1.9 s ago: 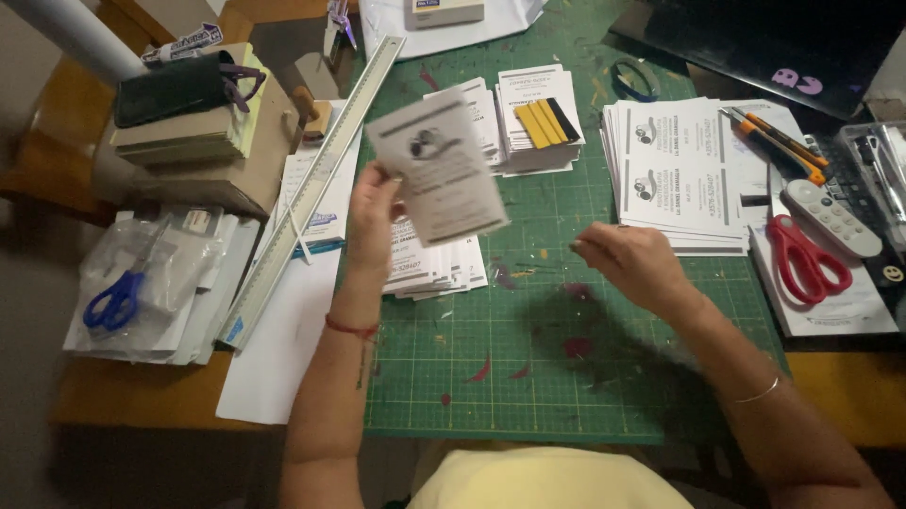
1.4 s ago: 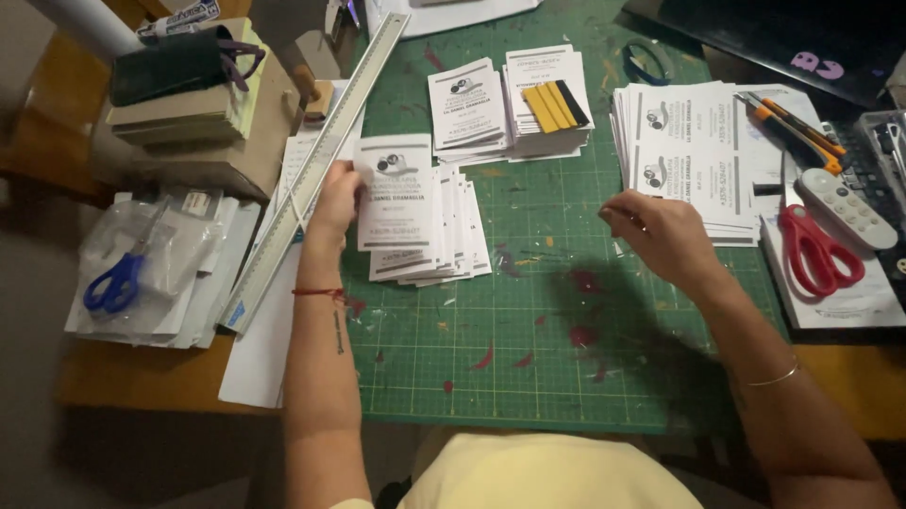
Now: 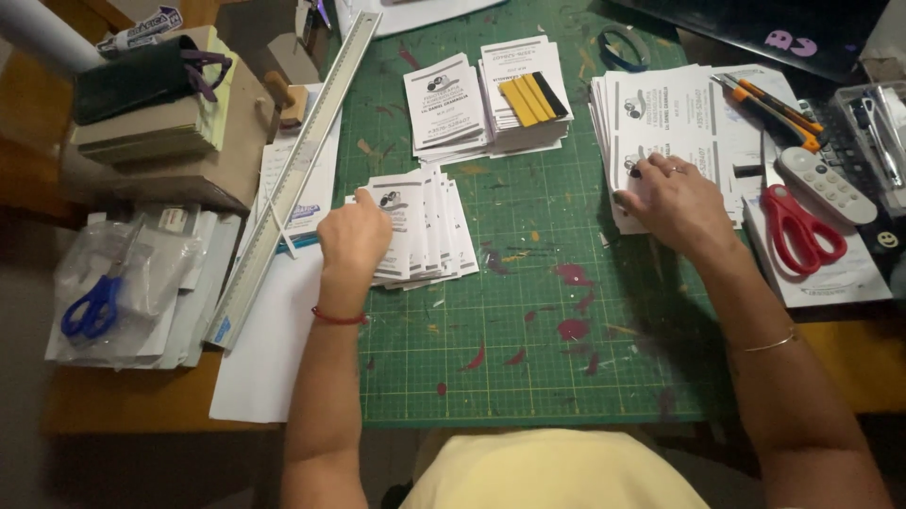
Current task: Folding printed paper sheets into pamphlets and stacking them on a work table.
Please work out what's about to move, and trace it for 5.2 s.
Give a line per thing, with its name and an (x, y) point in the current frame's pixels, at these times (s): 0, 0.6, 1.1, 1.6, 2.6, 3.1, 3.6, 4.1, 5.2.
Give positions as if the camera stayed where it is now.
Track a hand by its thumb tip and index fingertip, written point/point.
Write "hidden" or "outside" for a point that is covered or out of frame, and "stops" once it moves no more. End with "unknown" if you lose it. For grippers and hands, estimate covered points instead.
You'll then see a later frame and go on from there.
printed paper pamphlet: (665, 139) (665, 139) (665, 139) (665, 139) (666, 133) (584, 225) (565, 214) (540, 246) (552, 214)
left hand: (374, 216)/(361, 203) (376, 204)/(362, 194) (480, 223)/(486, 200) (504, 244)/(516, 224) (504, 244)/(515, 225) (521, 237)/(523, 207) (492, 217)/(491, 195) (502, 234)/(516, 197) (517, 230)/(525, 209)
right hand: (620, 194)/(639, 164) (625, 182)/(629, 181) (639, 180)/(634, 174) (626, 199)/(628, 178) (653, 157)/(656, 165) (664, 152)/(649, 148) (624, 174)/(619, 167) (544, 266)/(533, 195) (561, 224)/(562, 204)

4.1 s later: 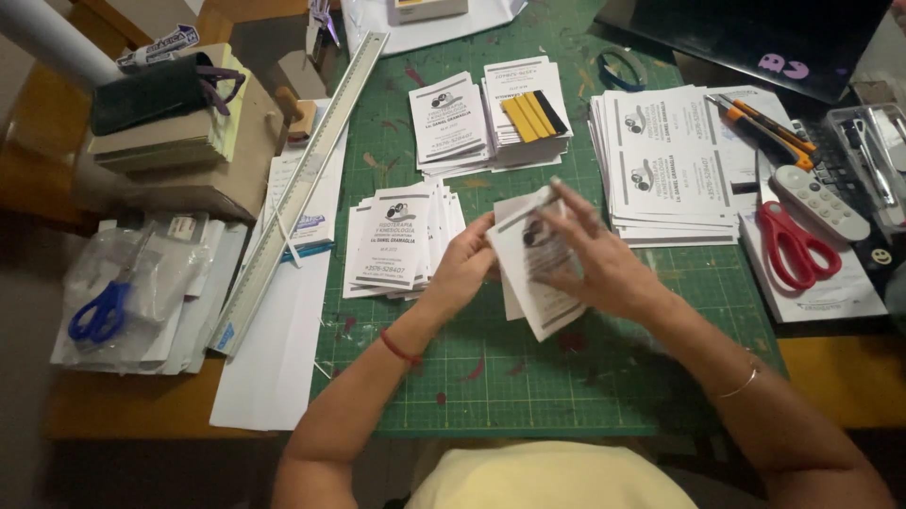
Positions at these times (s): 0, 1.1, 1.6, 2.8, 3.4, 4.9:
printed paper pamphlet: (538, 262) (551, 231) (547, 234) (547, 234) (540, 237) (507, 288)
left hand: (502, 249)/(516, 214) (516, 246)/(524, 226) (514, 244)/(522, 232) (513, 240)/(522, 243) (512, 242)/(521, 234) (483, 237)/(494, 240)
right hand: (543, 281)/(531, 212) (559, 240)/(560, 221) (557, 240)/(565, 222) (560, 242)/(560, 218) (578, 222)/(568, 225) (557, 279)/(551, 287)

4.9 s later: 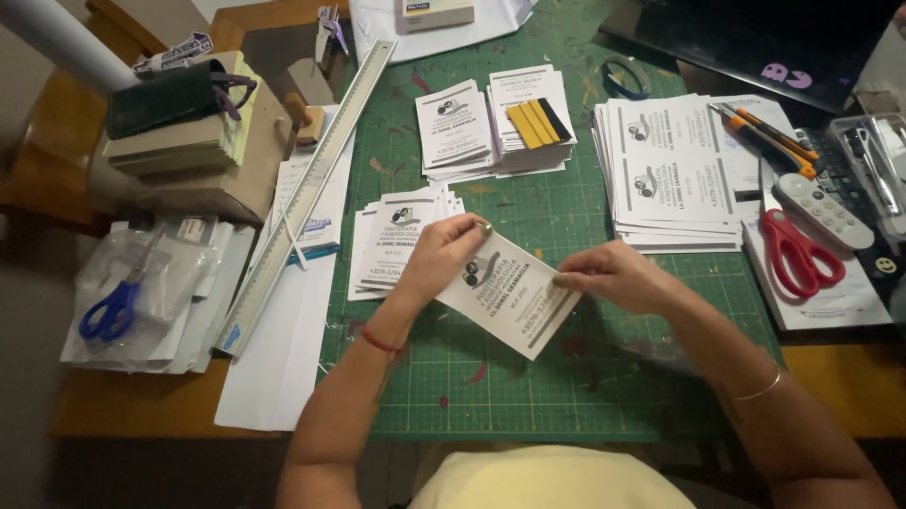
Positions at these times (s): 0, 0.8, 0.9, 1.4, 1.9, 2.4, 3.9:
printed paper pamphlet: (511, 291) (485, 209) (439, 186) (379, 225) (395, 235) (393, 233) (390, 230)
printed paper pamphlet: (672, 161) (672, 161) (672, 161) (672, 161) (672, 161) (672, 161) (640, 167)
left hand: (488, 241)/(499, 244) (456, 202)/(467, 198) (414, 176)/(416, 171) (372, 215)/(354, 188) (367, 217)/(359, 206) (377, 224)/(361, 219) (454, 209)/(454, 181)
right hand: (561, 282)/(555, 291) (562, 259)/(567, 273) (570, 251)/(570, 263) (583, 237)/(577, 244) (636, 198)/(640, 191) (639, 218)/(640, 193) (682, 163)/(670, 155)

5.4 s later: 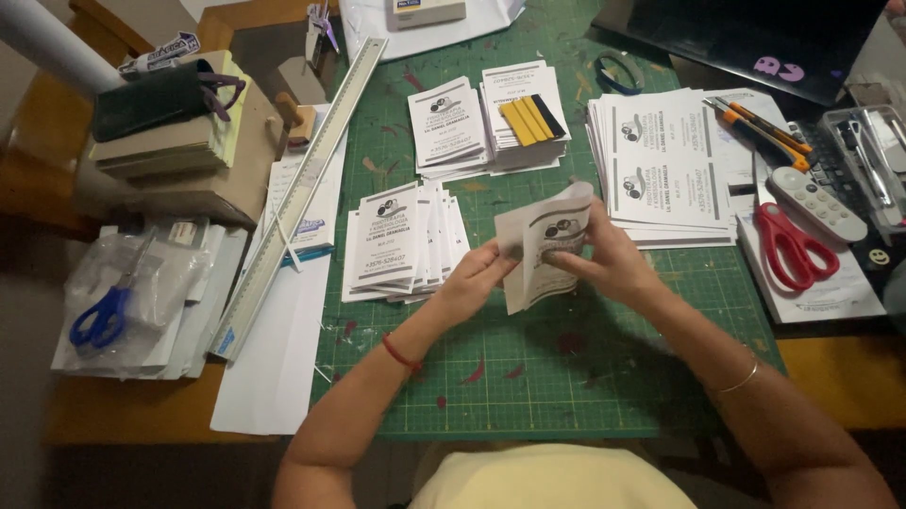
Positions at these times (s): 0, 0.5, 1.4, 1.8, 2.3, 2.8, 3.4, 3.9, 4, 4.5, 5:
printed paper pamphlet: (545, 249) (542, 245) (545, 234) (534, 238) (532, 239) (544, 295) (541, 344) (519, 303) (517, 300) (537, 267) (519, 218)
left hand: (513, 250)/(532, 254) (526, 256)/(539, 244) (512, 251)/(523, 234) (507, 230)/(514, 244) (499, 229)/(513, 232) (509, 260)/(516, 234) (533, 301)/(532, 289) (508, 267)/(508, 260) (506, 266)/(505, 257) (472, 224)/(477, 217) (503, 227)/(509, 227)
right hand: (548, 264)/(565, 194) (533, 267)/(558, 201) (546, 257)/(557, 224) (562, 244)/(555, 227) (573, 227)/(564, 221) (569, 258)/(560, 264) (546, 301)/(544, 304) (560, 278)/(555, 281) (561, 277)/(556, 278) (587, 248)/(581, 252) (581, 226)/(569, 224)

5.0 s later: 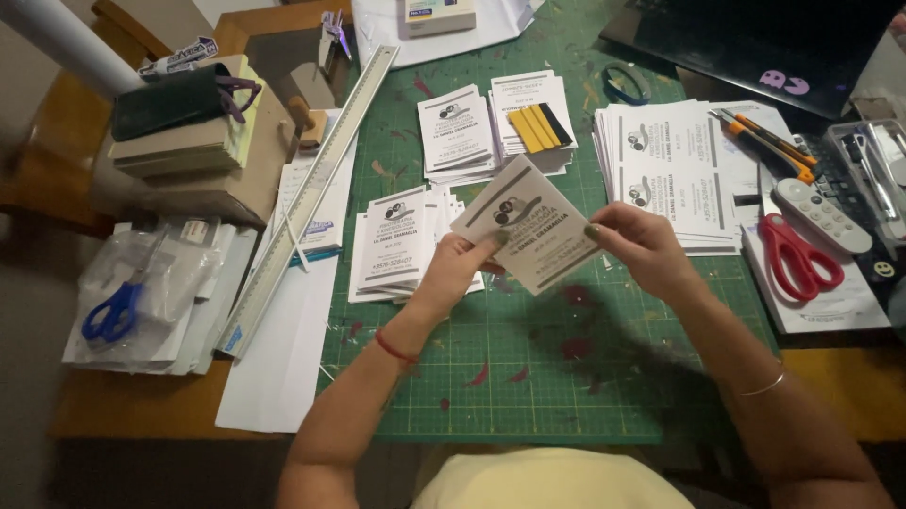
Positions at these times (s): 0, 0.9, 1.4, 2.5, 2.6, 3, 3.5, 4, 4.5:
printed paper pamphlet: (527, 225) (462, 177) (386, 201) (387, 220) stops
left hand: (511, 233)/(517, 233) (446, 201)/(454, 196) (355, 217)/(366, 208) (354, 231)/(351, 241) (353, 227)/(351, 234) (375, 196)/(378, 183) (493, 246)/(502, 225) (507, 257)/(515, 237) (508, 258)/(515, 239)
right hand: (587, 233)/(575, 231) (582, 238)/(590, 246) (633, 215)/(639, 195) (642, 220)/(644, 205) (647, 218)/(645, 207) (650, 236)/(648, 208) (643, 231)/(649, 203) (640, 225)/(647, 205) (636, 223)/(646, 205)

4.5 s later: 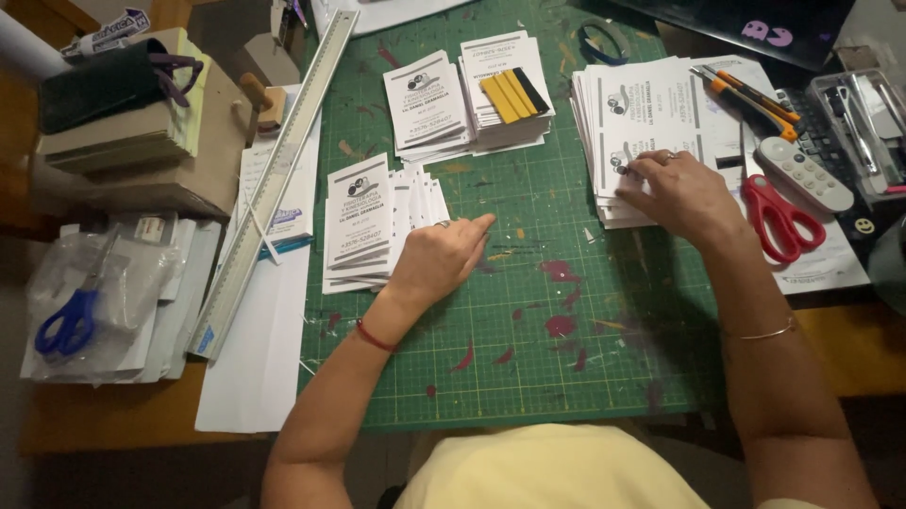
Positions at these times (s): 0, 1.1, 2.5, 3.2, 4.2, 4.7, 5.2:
printed paper pamphlet: (650, 130) (650, 130) (571, 183) (518, 242) (523, 233) (523, 237) (513, 234)
left hand: (485, 237)/(491, 217) (482, 241)/(492, 222) (498, 233)/(451, 164) (494, 222)/(503, 247) (509, 232)/(496, 264) (508, 241)/(518, 246) (482, 224)/(503, 226)
right hand: (616, 192)/(626, 172) (631, 176)/(633, 174) (670, 140)/(658, 128) (588, 238)/(526, 216) (536, 246)/(539, 177) (510, 248)/(539, 176) (539, 230)/(528, 222)

